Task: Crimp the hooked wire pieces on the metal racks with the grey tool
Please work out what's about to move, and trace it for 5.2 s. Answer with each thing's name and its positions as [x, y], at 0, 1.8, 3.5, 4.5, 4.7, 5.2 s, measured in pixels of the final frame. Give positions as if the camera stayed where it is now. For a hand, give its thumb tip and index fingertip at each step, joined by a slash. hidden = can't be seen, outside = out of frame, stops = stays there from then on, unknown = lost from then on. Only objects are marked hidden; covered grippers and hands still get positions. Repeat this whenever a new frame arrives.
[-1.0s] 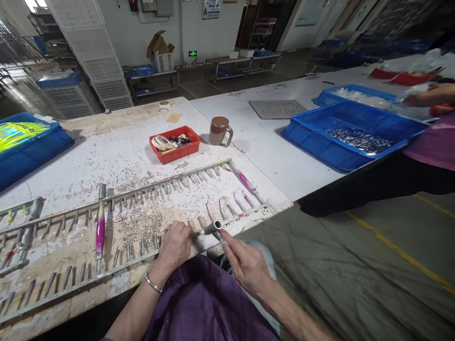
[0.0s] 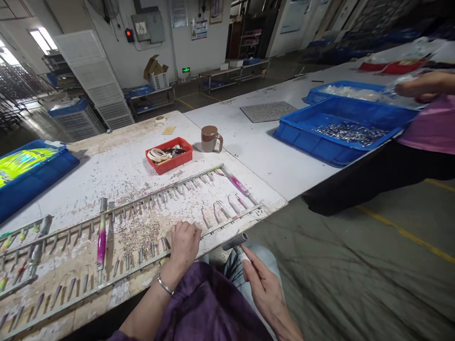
grey T-shaped metal pipe tool: [237, 245] [228, 223] [234, 219] [235, 218] [237, 219] [240, 217]
left hand: [197, 229]/[196, 235] [214, 221]/[218, 226] stops
right hand: [246, 260]/[237, 246] [240, 237]/[232, 221] [245, 232]/[237, 217] [243, 235]/[235, 219] [244, 236]/[235, 220] [247, 234]/[240, 218]

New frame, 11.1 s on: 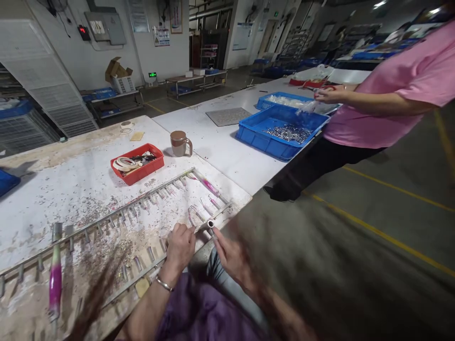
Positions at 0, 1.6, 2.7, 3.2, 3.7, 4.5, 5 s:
grey T-shaped metal pipe tool: [210, 227] [209, 225] [241, 242] [232, 231] [219, 215] [211, 219] [218, 216]
right hand: [219, 242]/[212, 229] [215, 228]/[218, 238] [246, 250]/[246, 260] [237, 245]/[233, 239] [225, 230]/[219, 217] stops

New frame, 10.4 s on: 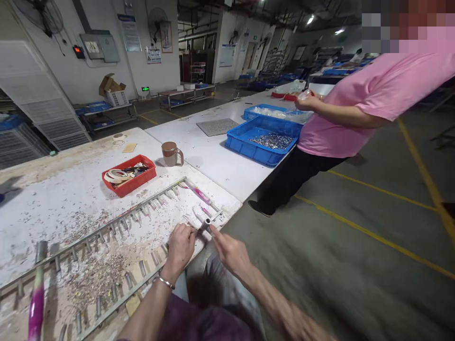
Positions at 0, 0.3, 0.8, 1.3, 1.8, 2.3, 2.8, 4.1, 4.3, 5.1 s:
grey T-shaped metal pipe tool: [207, 225] [223, 221] [221, 219] [208, 225] [215, 219] [218, 233] [221, 232] [216, 226] [211, 235] [216, 225]
right hand: [220, 236]/[212, 225] [228, 235]/[223, 222] [226, 233]/[220, 220] [220, 234]/[213, 224] [221, 233]/[215, 220] [226, 245]/[217, 231] [228, 243]/[222, 231] [221, 244]/[215, 229] [218, 246]/[211, 233] [220, 235]/[215, 231]

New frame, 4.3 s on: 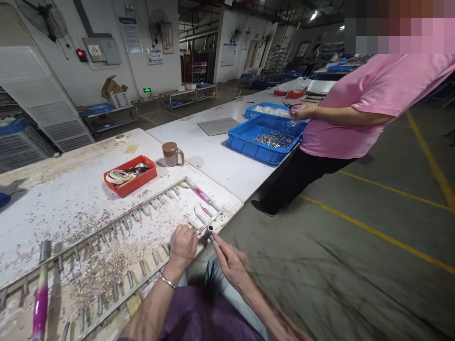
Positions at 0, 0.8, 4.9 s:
grey T-shaped metal pipe tool: [210, 234] [216, 224] hidden
left hand: [192, 231]/[196, 235] [193, 228]/[194, 234] [189, 213]/[192, 216]
right hand: [218, 245]/[210, 232] [220, 235]/[215, 231] unknown

